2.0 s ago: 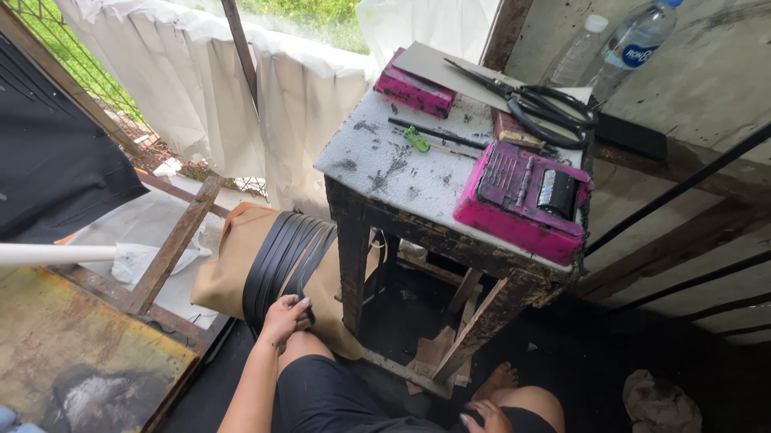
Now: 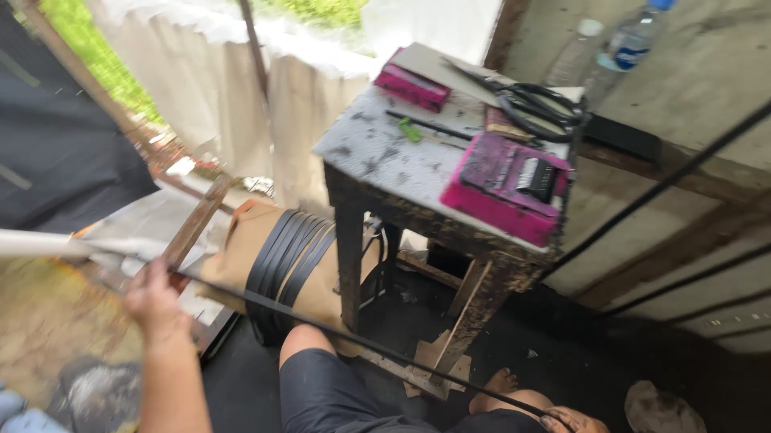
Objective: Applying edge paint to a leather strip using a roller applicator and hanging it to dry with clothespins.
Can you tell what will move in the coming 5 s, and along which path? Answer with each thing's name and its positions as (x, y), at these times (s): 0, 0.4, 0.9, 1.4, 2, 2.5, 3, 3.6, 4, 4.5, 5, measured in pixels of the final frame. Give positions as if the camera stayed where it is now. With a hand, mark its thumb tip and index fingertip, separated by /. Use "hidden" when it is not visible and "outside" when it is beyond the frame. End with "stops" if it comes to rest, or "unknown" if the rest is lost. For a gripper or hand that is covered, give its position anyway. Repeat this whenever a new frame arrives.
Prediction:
black leather strip: (343, 336) (416, 367) (494, 368) (482, 263) (436, 237) (373, 103) (452, 134) (498, 147) (497, 153) (515, 163) (564, 180)
left hand: (160, 257)/(163, 260) (277, 323)/(267, 308) (482, 378)/(491, 374) (414, 275)/(423, 264) (374, 254)/(383, 229) (302, 95)/(304, 79) (454, 146)/(467, 112) (489, 145)/(488, 130) (482, 144)/(483, 133) (496, 156)/(499, 146) (543, 176)/(544, 167)
right hand: (544, 418)/(542, 412) (536, 413)/(533, 414) (509, 378)/(530, 382) (620, 295)/(611, 254) (627, 256)/(626, 229) (591, 165)/(567, 147) (563, 159)/(554, 159) (555, 159)/(543, 161) (546, 163)/(536, 166) (565, 177)/(556, 175) (620, 194)/(609, 192)

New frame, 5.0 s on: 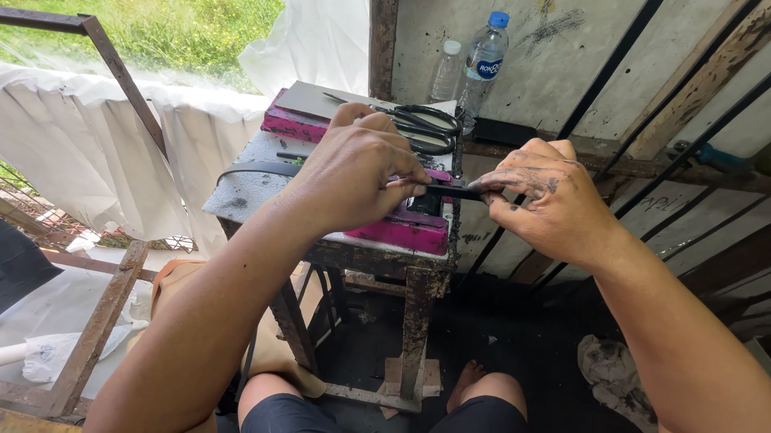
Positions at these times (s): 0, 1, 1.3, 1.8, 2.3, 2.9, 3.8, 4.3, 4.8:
black leather strip: (440, 190) (386, 184) (371, 181) (408, 186) (449, 194) (423, 191) (380, 183) (438, 192) (437, 188)
left hand: (421, 190)/(420, 181) (367, 188)/(365, 173) (352, 180)/(345, 167) (389, 186)/(387, 177) (431, 189)/(427, 185) (416, 196)/(416, 179) (357, 185)/(361, 172) (411, 188)/(416, 185) (419, 190)/(421, 180)
right hand: (487, 193)/(478, 194) (451, 180)/(440, 187) (432, 184)/(424, 189) (472, 187)/(462, 190) (509, 196)/(505, 198) (454, 180)/(430, 191) (465, 193)/(439, 190) (518, 201)/(499, 200) (496, 193)/(491, 194)

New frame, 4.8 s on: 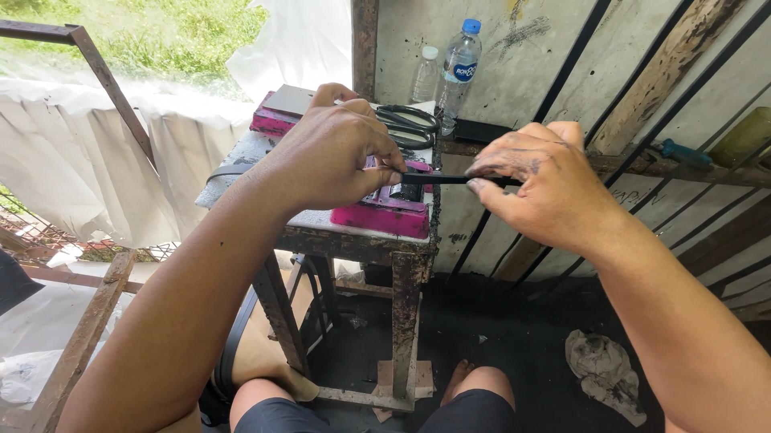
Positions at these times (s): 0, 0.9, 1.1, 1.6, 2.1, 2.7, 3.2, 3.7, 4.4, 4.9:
black leather strip: (419, 178) (355, 172) (360, 173) (411, 180) (440, 181) (435, 175) (402, 177) (350, 156) (353, 166) (403, 177)
left hand: (402, 180)/(404, 172) (332, 171)/(336, 162) (338, 172)/(341, 163) (393, 182)/(395, 172) (423, 176)/(423, 170) (422, 168)/(424, 163) (379, 172)/(383, 164) (319, 154)/(317, 140) (327, 166)/(329, 155) (382, 178)/(382, 167)
right hand: (473, 180)/(469, 183) (418, 177)/(402, 178) (424, 175)/(406, 179) (474, 184)/(459, 182) (500, 186)/(487, 181) (501, 175)/(474, 177) (462, 179)/(450, 180) (425, 165)/(409, 167) (430, 176)/(402, 171) (486, 189)/(459, 180)

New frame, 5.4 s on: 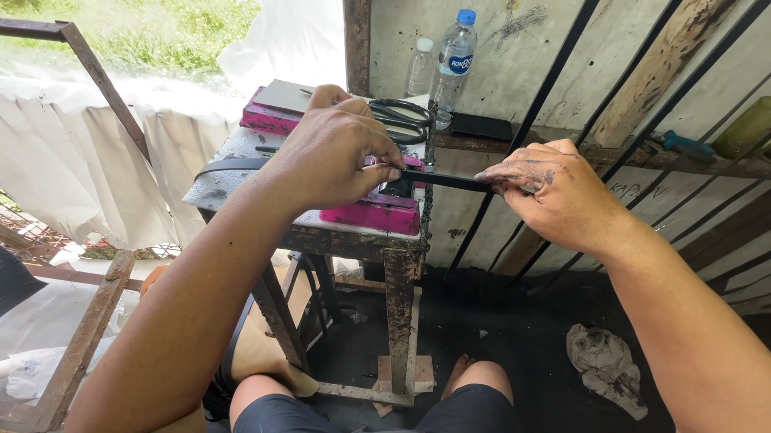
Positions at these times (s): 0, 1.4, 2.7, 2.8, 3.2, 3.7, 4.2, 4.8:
black leather strip: (422, 177) (397, 161) (361, 170) (369, 173) (415, 181) (434, 180) (425, 175) (387, 185)
left hand: (401, 177)/(401, 165) (372, 145)/(366, 137) (334, 165)/(333, 158) (343, 166)/(346, 161) (391, 176)/(393, 167) (409, 171)/(409, 161) (402, 164)/(399, 160) (362, 191)/(370, 169)
right hand: (501, 187)/(478, 180) (483, 201)/(467, 192) (458, 190)/(431, 179) (470, 192)/(443, 180) (511, 196)/(486, 188) (530, 196)/(506, 191) (519, 201)/(495, 196) (490, 213)/(467, 206)

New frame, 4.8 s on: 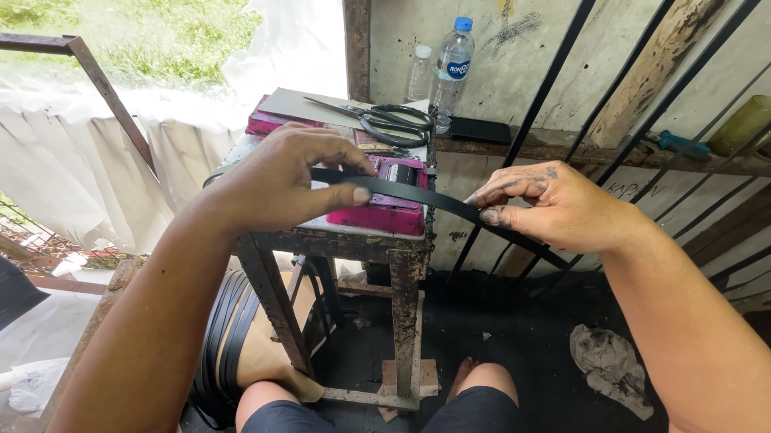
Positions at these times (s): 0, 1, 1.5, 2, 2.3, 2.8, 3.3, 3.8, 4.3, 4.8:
black leather strip: (392, 189) (360, 199) (355, 208) (371, 121) (366, 155) (307, 152) stops
left hand: (368, 196)/(375, 174) (341, 219)/(336, 190) (345, 219)/(340, 181) (356, 92)/(347, 114) (354, 130)/(342, 122) (339, 204)/(341, 178) (342, 202)/(341, 182) stops
right hand: (492, 214)/(469, 209) (453, 233)/(447, 235) (459, 231)/(449, 232) (444, 162)/(434, 149) (442, 170)/(434, 160) (430, 194)/(423, 176) (421, 206)/(426, 171) (420, 209)/(425, 171) stops

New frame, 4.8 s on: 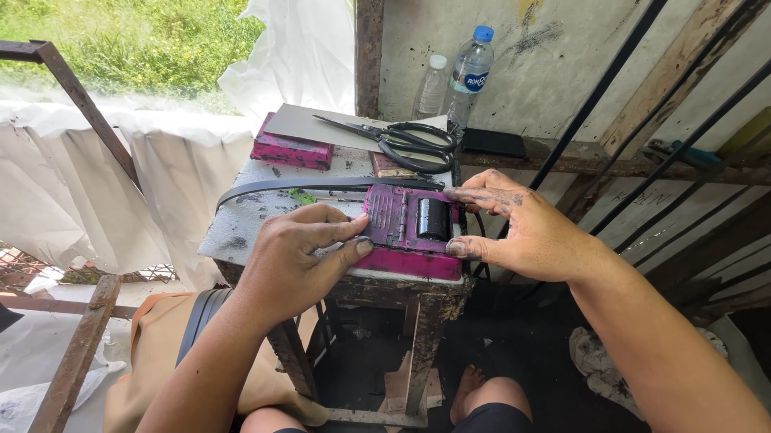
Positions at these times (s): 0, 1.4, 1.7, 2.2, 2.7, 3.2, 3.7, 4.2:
black leather strip: (320, 183) (365, 169) (370, 164) (371, 190) (348, 192) (353, 201) (404, 212) (452, 215)
left hand: (365, 241)/(369, 223) (330, 169)/(333, 156) (329, 170)/(339, 155) (325, 189)/(337, 160) (302, 186)/(302, 171) (313, 197)/(311, 185) (364, 206)/(362, 196) (424, 213)/(418, 203)
right hand: (445, 246)/(444, 197) (485, 187)/(476, 177) (504, 190)/(491, 186) (490, 223)/(476, 214) (453, 210)/(440, 213) (457, 213)/(445, 216) (512, 219)/(498, 222) (564, 223)/(542, 223)

